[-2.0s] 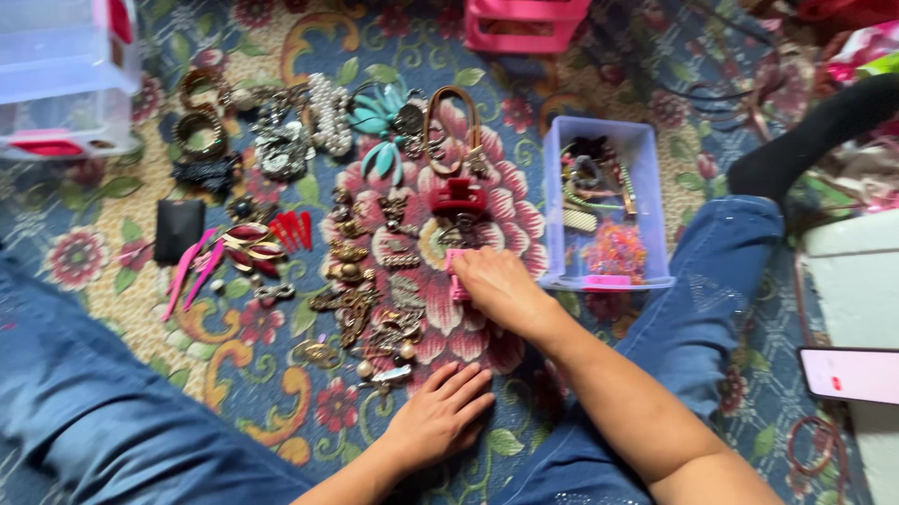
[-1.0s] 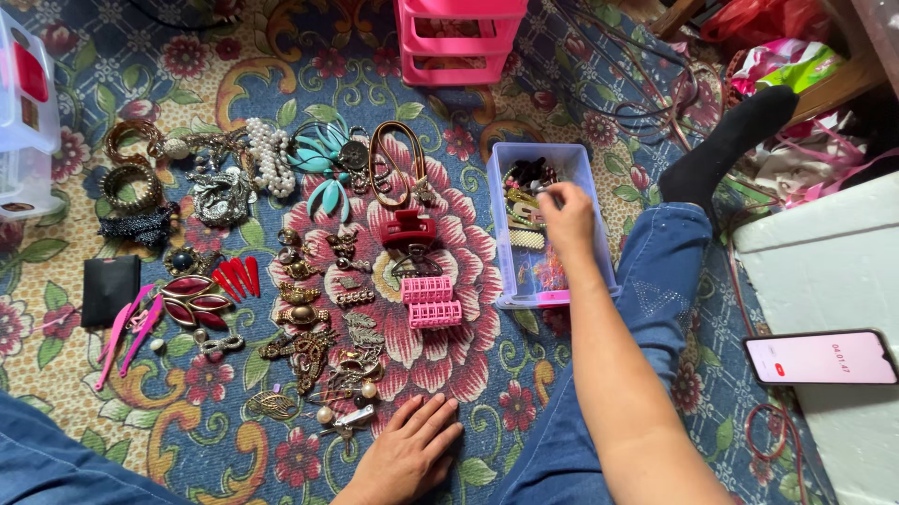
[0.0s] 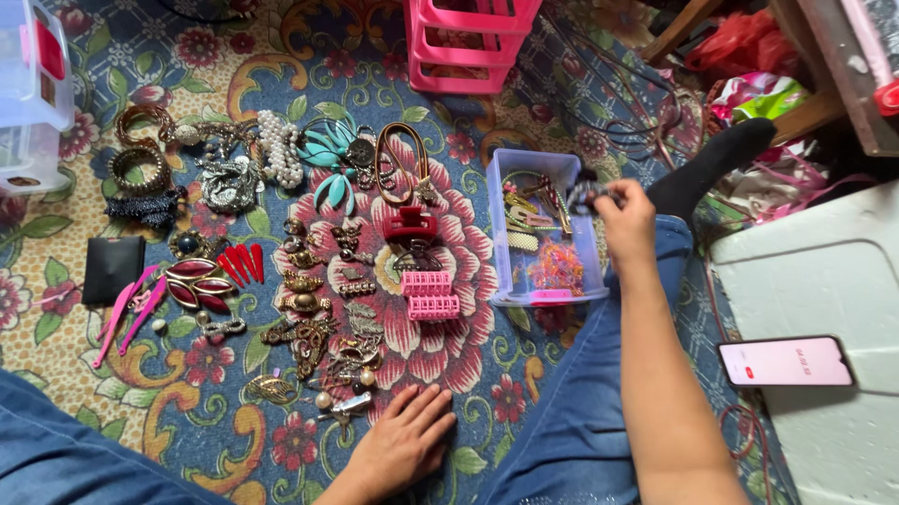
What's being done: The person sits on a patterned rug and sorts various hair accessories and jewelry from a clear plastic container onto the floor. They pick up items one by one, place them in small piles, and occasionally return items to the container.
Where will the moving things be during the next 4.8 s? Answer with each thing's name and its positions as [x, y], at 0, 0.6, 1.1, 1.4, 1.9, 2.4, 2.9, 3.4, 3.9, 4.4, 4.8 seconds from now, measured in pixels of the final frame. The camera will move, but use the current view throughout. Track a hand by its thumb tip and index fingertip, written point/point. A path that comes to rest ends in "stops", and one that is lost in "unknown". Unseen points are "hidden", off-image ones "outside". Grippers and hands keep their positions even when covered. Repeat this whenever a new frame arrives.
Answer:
black and grey scrunchies: [589, 195] [483, 362] [437, 373] [440, 361] [435, 353] stops
green beaded headband: [527, 177] [527, 177] [527, 177] [527, 177] [527, 177] [527, 177] [527, 177] [528, 177] [549, 167] [522, 181] [285, 315]
left hand: [440, 449]/[450, 412] [441, 453]/[454, 418] [440, 460]/[450, 425] [440, 459]/[451, 422] [447, 447]/[449, 412] [439, 431]/[446, 400] [439, 435]/[446, 403] [439, 436]/[446, 405] [439, 436]/[444, 404] [430, 444]/[433, 416] [431, 430]/[434, 403]
right hand: [599, 196]/[604, 186] [475, 345]/[468, 327] [453, 358]/[448, 334] [454, 343]/[460, 328] [527, 276]/[528, 274] [548, 196]/[551, 174] [553, 189]/[553, 176] [544, 226]/[546, 217] [584, 187]/[591, 185] [559, 186]/[558, 186] [322, 318]/[311, 300]

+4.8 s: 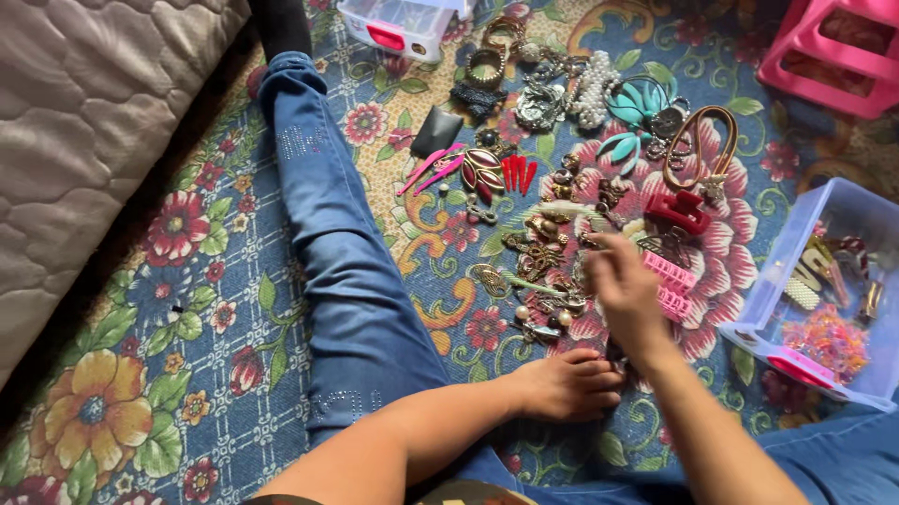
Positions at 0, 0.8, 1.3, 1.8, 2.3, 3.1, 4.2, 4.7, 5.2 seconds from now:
green beaded headband: [562, 241] [426, 230] stops
light pink rectangular hair clip: hidden hidden hidden hidden [821, 303] [701, 294] [640, 328] [526, 318] [488, 304]
right hand: [595, 258]/[593, 241] [461, 266]/[461, 250] [817, 299]/[813, 289] [895, 348]/[892, 336] [828, 314]/[842, 303] [696, 292]/[696, 282] [641, 340]/[649, 325] [531, 338]/[539, 322] [507, 303]/[517, 282]

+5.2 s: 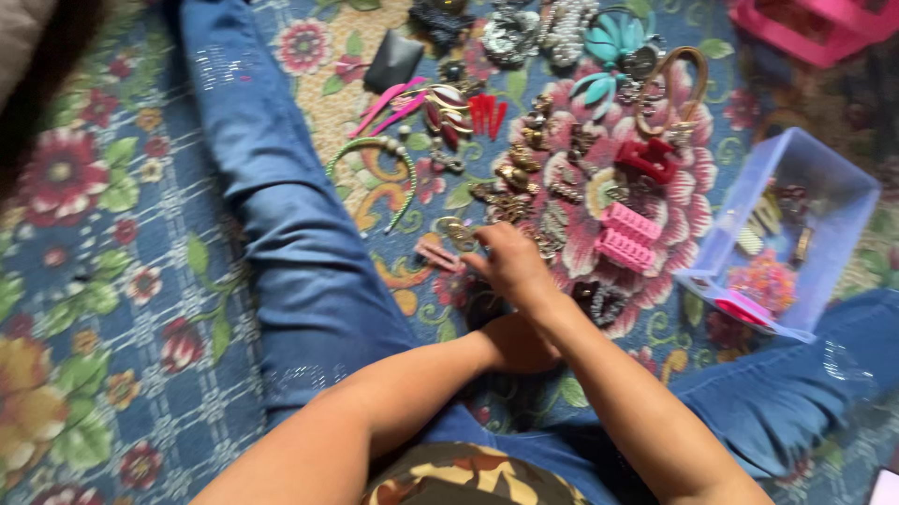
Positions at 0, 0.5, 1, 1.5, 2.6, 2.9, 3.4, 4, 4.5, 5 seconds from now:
cream teardrop snap clip: [767, 213] [767, 213] [776, 232] [789, 215] [440, 275] stops
gold glitter snap clips: hidden hidden hidden hidden hidden hidden hidden [860, 218] [895, 237] [791, 200]
left hand: [559, 359]/[572, 343] [555, 370]/[578, 353] [556, 373]/[581, 353] [564, 372]/[582, 354] [571, 362]/[588, 347] [563, 369]/[583, 352] [564, 369]/[587, 351] stops
right hand: [465, 258]/[476, 235] [792, 260]/[795, 253] [770, 247]/[781, 239] [778, 231]/[783, 222] [501, 268]/[505, 249] [789, 214]/[791, 208] [784, 230]/[799, 214] [855, 237]/[853, 236] [855, 252]/[877, 239] [828, 258]/[827, 257]

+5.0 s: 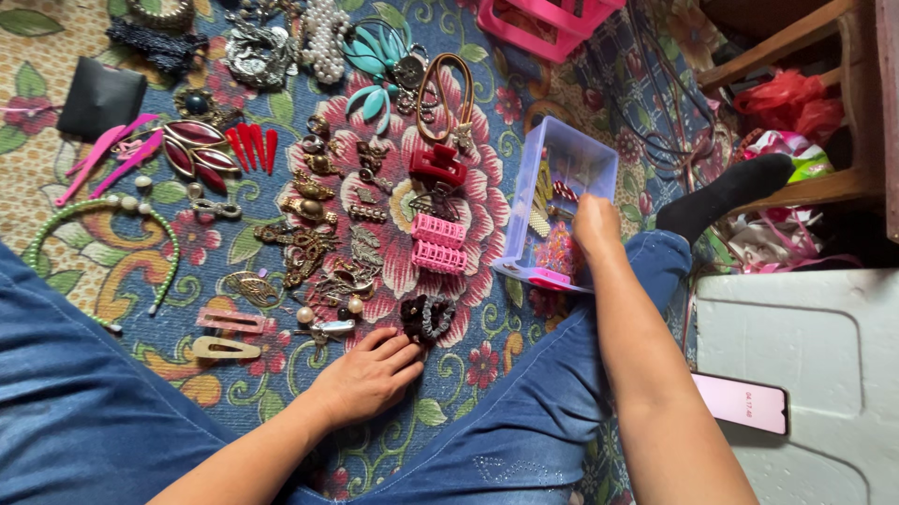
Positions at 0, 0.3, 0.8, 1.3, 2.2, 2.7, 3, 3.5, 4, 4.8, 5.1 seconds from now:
dark pink rectangular hair clip: hidden hidden [587, 194] [452, 192] [314, 263] [236, 304] [229, 317] [226, 312] [226, 313] [223, 307] [229, 306]
left hand: [402, 391]/[417, 365] [400, 392]/[416, 364] [399, 389]/[413, 363] [410, 357]/[421, 340] [416, 347]/[421, 325] [420, 339]/[421, 319] [412, 354]/[417, 338] [413, 354]/[416, 339] [412, 351]/[415, 338] [416, 347]/[417, 336] [413, 357]/[416, 340]
right hand: [583, 211]/[583, 209] [573, 227]/[582, 219] [602, 198]/[598, 192] [477, 181]/[461, 176] [239, 334]/[257, 317] [249, 322]/[226, 290] [233, 324]/[238, 311] [231, 318]/[250, 309] [232, 319]/[249, 310] [220, 345]/[234, 322] [216, 348]/[233, 328]

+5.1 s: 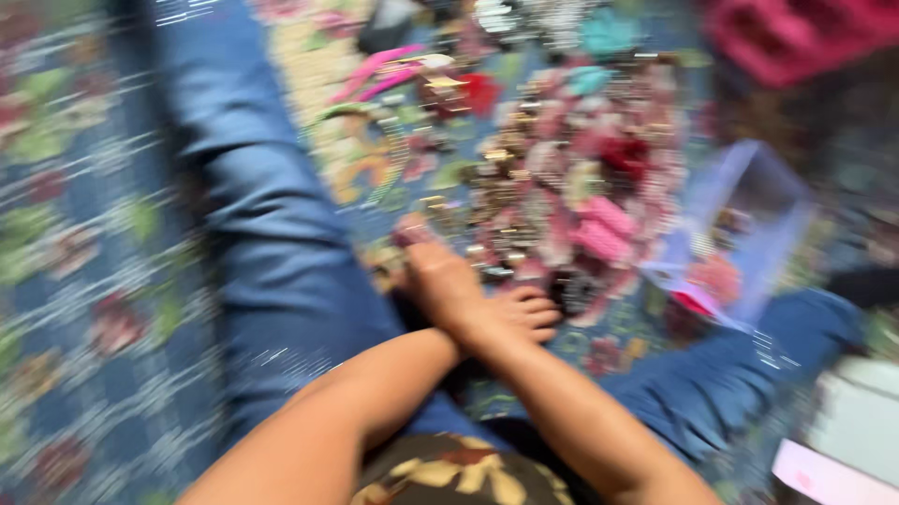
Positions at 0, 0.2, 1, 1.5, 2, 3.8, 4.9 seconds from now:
gold glitter snap clips: [730, 204] [730, 204] [730, 204] [731, 203] [795, 198] [467, 249] [477, 250]
right hand: [395, 268]/[411, 257] [470, 247]/[482, 242] [706, 220]/[740, 197] [705, 213]/[725, 201] [797, 200]/[792, 190] [467, 264]/[476, 235] [479, 263]/[485, 229]

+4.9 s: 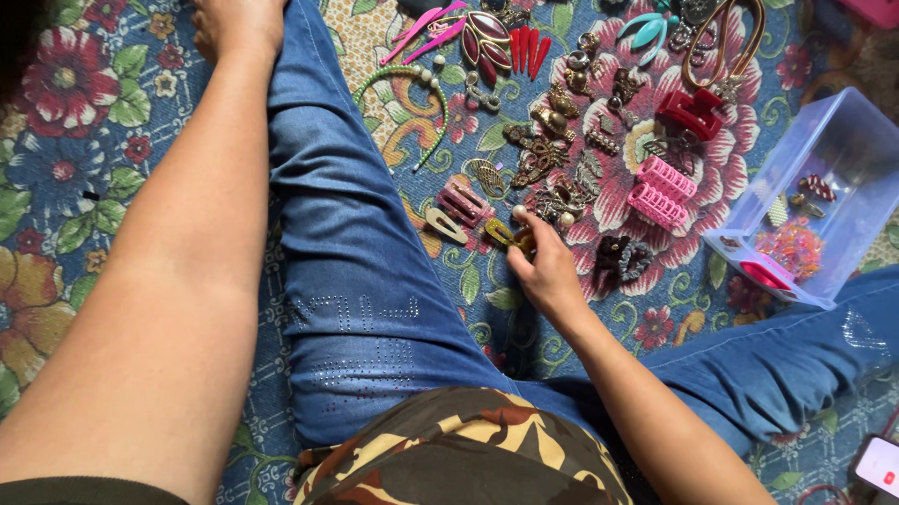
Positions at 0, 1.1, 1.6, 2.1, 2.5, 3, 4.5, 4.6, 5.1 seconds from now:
cream teardrop snap clip: hidden hidden hidden [762, 233] [793, 146] [429, 241] stops
right hand: [512, 251]/[519, 215] [532, 245]/[546, 247] [822, 264]/[824, 263] [751, 222]/[762, 217] [778, 158]/[784, 149] [436, 256]/[444, 243] [805, 210]/[808, 196] [803, 211]/[805, 200] [783, 220]/[789, 207]

